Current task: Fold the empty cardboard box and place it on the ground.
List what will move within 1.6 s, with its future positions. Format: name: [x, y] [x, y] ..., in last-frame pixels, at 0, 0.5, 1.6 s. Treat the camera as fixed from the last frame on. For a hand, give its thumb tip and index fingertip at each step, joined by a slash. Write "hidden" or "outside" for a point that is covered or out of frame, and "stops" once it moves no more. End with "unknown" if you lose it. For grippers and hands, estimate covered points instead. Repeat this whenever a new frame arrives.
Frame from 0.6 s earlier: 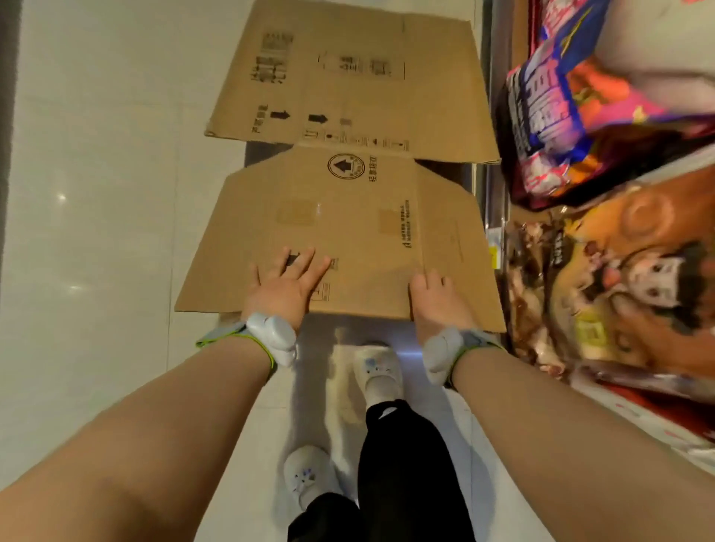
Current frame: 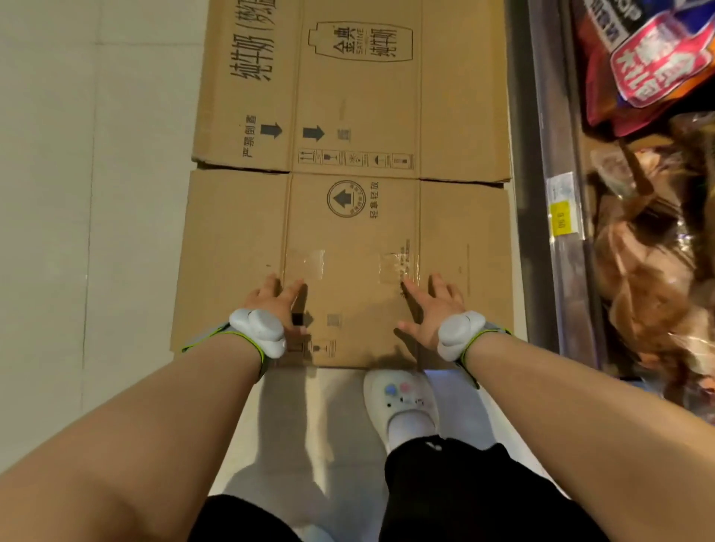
flattened brown cardboard milk box: [352, 170] [374, 162] [396, 169]
left hand: [304, 323]/[297, 273] [332, 295]/[327, 265] [355, 318]/[355, 278]
right hand: [399, 317]/[405, 271] [421, 293]/[435, 257] [431, 321]/[442, 271]

